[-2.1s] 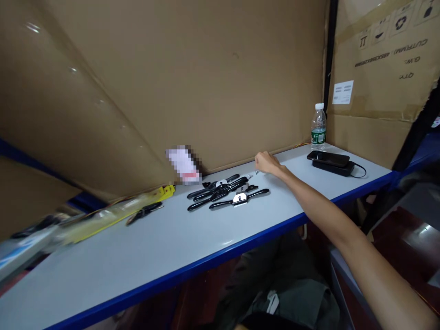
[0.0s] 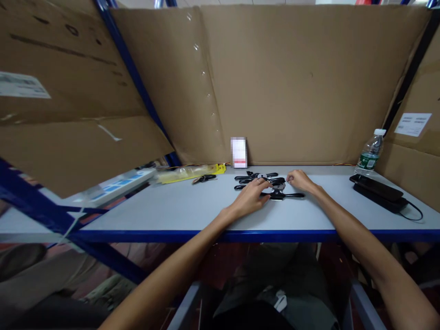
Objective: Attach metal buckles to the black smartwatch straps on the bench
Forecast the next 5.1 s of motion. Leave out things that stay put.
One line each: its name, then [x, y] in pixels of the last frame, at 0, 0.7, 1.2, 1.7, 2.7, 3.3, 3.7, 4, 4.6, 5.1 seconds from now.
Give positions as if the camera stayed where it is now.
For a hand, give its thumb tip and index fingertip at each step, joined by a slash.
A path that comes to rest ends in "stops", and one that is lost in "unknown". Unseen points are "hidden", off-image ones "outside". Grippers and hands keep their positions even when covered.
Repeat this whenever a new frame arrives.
right hand: [291, 182]/[285, 182] [288, 187]/[289, 185] [287, 187]/[289, 188] [278, 183]/[278, 185] [276, 191]/[275, 192] [277, 188]/[277, 189] [279, 188]/[281, 192] [278, 188]/[280, 194] [279, 185]/[283, 192] [288, 197]/[278, 195]

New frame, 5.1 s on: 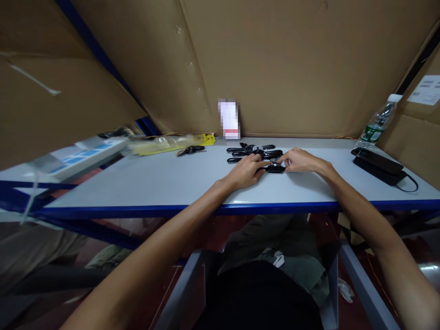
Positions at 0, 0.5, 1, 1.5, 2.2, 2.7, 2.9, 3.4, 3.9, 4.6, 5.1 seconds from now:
black smartwatch strap: [275, 169] [276, 168] [275, 168] [275, 167] [276, 169] [274, 169] [272, 169] [273, 168] [313, 158] [314, 150] [314, 150]
black smartwatch strap: [252, 157] [252, 157] [252, 157] [252, 157] [252, 157] [252, 157] [252, 157] [252, 157] [257, 155] [256, 156] [243, 170]
left hand: [264, 170]/[271, 164] [264, 169]/[270, 167] [264, 169]/[271, 166] [264, 169]/[271, 166] [264, 170]/[271, 167] [263, 170]/[270, 168] [262, 169]/[270, 168] [263, 169]/[270, 167] [258, 158]/[265, 157] [245, 158]/[248, 153] [231, 172]/[237, 170]
right hand: [288, 170]/[277, 167] [288, 167]/[278, 163] [285, 165]/[277, 168] [284, 162]/[276, 165] [280, 164]/[275, 163] [274, 164]/[276, 166] [274, 164]/[275, 167] [279, 172]/[281, 169] [323, 157]/[318, 156] [274, 161]/[281, 159] [278, 160]/[282, 159]

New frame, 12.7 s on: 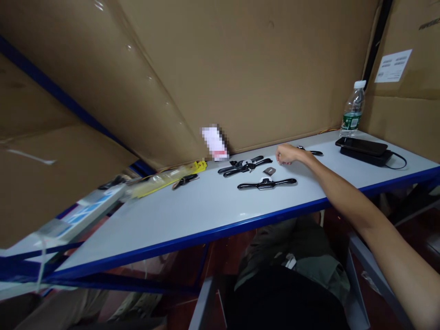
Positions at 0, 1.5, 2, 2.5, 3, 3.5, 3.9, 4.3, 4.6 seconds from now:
black smartwatch strap: [266, 184] [266, 184] [266, 184] [266, 184] [267, 182] [265, 180] [261, 177] stops
dark square metal buckle: [269, 171] [269, 171] [269, 171] [269, 171] [267, 176] [266, 177] [261, 174] stops
right hand: [279, 165]/[279, 165] [281, 161]/[280, 161] [280, 162]/[281, 161] [271, 164]/[274, 162] [263, 176]/[265, 176] [262, 176]/[264, 176] [259, 171]/[261, 172] [258, 171]/[259, 173] [259, 173]/[263, 173]

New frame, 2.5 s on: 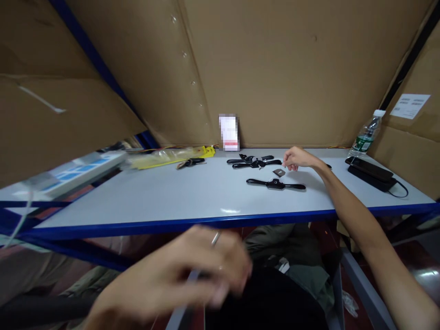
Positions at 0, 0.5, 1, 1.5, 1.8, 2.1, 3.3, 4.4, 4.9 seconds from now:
black smartwatch strap: [276, 184] [276, 184] [274, 181] [270, 177] stops
dark square metal buckle: [279, 172] [277, 177] [275, 178] [269, 175] [270, 175] [271, 174] [271, 172] hidden hidden
left hand: [234, 287]/[251, 281] [265, 186]/[273, 179] [264, 183]/[272, 179] [260, 178]/[269, 176] stops
right hand: [282, 167]/[286, 166] [275, 177]/[276, 177] [273, 177]/[275, 177] [269, 171]/[271, 173] [269, 171]/[269, 173] [269, 173]/[273, 174] [271, 167]/[271, 169] [271, 167]/[269, 169] [271, 170]/[271, 174]

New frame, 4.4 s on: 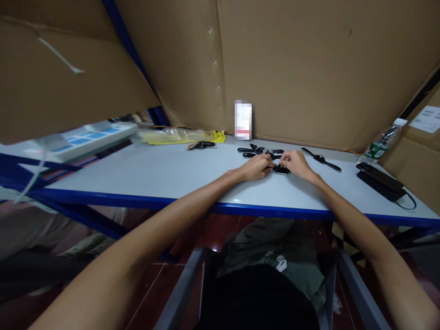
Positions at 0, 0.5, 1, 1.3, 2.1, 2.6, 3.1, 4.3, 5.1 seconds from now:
right hand: [280, 162]/[279, 164] [281, 165]/[280, 169] [281, 165]/[279, 169] [283, 164]/[282, 169] [288, 164]/[288, 168] [288, 162]/[287, 168] [285, 162]/[286, 170] [284, 163]/[283, 169] [280, 165]/[282, 163]

